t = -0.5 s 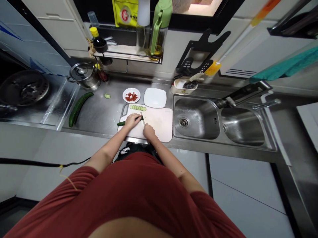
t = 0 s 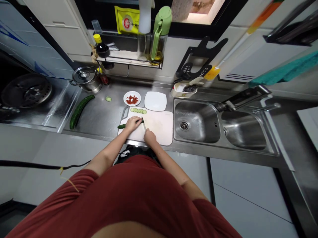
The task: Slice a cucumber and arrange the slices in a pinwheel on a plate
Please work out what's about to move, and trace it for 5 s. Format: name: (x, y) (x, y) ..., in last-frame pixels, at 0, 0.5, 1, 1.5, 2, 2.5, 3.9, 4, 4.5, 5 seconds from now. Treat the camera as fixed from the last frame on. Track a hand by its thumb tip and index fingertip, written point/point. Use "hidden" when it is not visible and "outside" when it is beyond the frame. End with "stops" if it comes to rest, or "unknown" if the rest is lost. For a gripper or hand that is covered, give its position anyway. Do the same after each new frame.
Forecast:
kitchen knife with black handle: (145, 126) (144, 124) (144, 124) (144, 124) (147, 130) (158, 130) (160, 131) stops
round cucumber slice: hidden hidden hidden hidden hidden (148, 123) (148, 119) (146, 116) (146, 112) (147, 113)
left hand: (141, 121)/(142, 120) (141, 121)/(143, 120) (141, 121)/(143, 120) (141, 121)/(143, 120) (141, 121)/(142, 119) (141, 122)/(142, 119) (147, 118)/(147, 117) (145, 116)/(145, 114) stops

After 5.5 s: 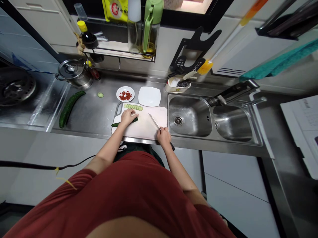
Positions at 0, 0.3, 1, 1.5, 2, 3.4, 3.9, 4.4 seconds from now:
partly cut cucumber: (124, 123) (126, 122) (112, 113) (109, 113) (110, 114) stops
round cucumber slice: (141, 108) (141, 108) (141, 108) (141, 108) (141, 108) (141, 111) (132, 119) (132, 117)
left hand: (137, 115)/(135, 113) (133, 125)/(133, 118) (117, 114)/(114, 110) (115, 113)/(110, 110) (116, 114)/(110, 109) (139, 111)/(141, 110) (133, 118)/(134, 118) (130, 115)/(133, 113)

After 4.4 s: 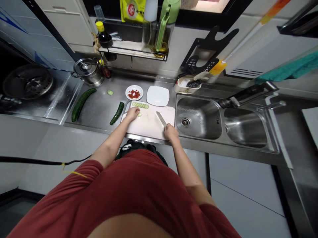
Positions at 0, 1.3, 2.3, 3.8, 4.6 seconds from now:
kitchen knife with black handle: (163, 122) (146, 122) stops
right hand: (166, 127)/(167, 127) (152, 129)/(150, 127) stops

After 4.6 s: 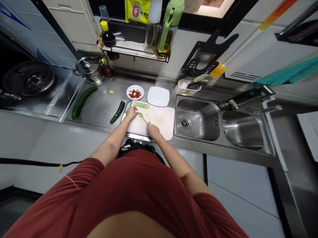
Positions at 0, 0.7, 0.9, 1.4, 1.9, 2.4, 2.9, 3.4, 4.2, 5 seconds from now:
kitchen knife with black handle: (146, 121) (147, 123) (147, 124) (150, 128) (161, 125) (163, 125) (162, 124) (162, 124) (162, 124) (155, 124)
round cucumber slice: (140, 115) (140, 115) (140, 115) (141, 115) (138, 111) (134, 109) stops
round cucumber slice: (147, 106) (147, 106) (147, 106) (147, 106) (147, 106) (147, 106) (147, 106) (147, 107) (143, 115) (143, 115)
left hand: (138, 113)/(137, 111) (138, 113)/(138, 111) (139, 114)/(139, 111) (141, 115)/(141, 113) (138, 111)/(136, 110) (133, 109)/(134, 107) (137, 107)/(137, 106) (146, 108)/(147, 105) (143, 113)/(145, 113) (140, 114)/(141, 113)
right hand: (150, 128)/(148, 126) (152, 132)/(150, 129) (153, 132)/(151, 130) (155, 135)/(154, 133) (162, 132)/(163, 131) (164, 131)/(164, 131) (164, 131)/(164, 130) (163, 131)/(164, 130) (163, 131)/(164, 129) (158, 131)/(158, 129)

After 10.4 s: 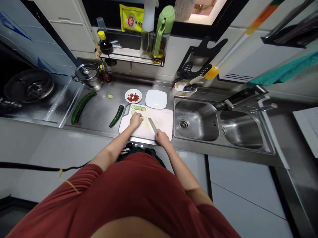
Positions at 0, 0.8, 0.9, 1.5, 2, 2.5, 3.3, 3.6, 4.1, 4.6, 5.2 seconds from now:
kitchen knife with black handle: (154, 127) (159, 125) (159, 125) (159, 125) (159, 124) (159, 124) (151, 124) (149, 123) (148, 122) (148, 121) (150, 124)
round cucumber slice: (142, 118) (130, 112) (131, 112) (132, 111) (133, 110) (133, 110) hidden hidden hidden hidden hidden
round cucumber slice: (144, 109) (144, 109) (144, 109) (144, 109) (144, 108) (144, 110) (143, 116) stops
left hand: (142, 118)/(142, 117) (130, 113)/(131, 112) (130, 113)/(131, 112) (133, 111)/(134, 110) (144, 110)/(145, 107) (143, 110)/(145, 108) (140, 116)/(141, 113) stops
right hand: (158, 134)/(157, 132) (162, 132)/(162, 131) (162, 132)/(162, 131) (162, 132)/(162, 131) (162, 133)/(162, 131) (162, 133)/(162, 131) (156, 130)/(155, 127) (155, 130)/(153, 127) (155, 130)/(152, 127) (153, 128)/(150, 126) (156, 132)/(153, 128)

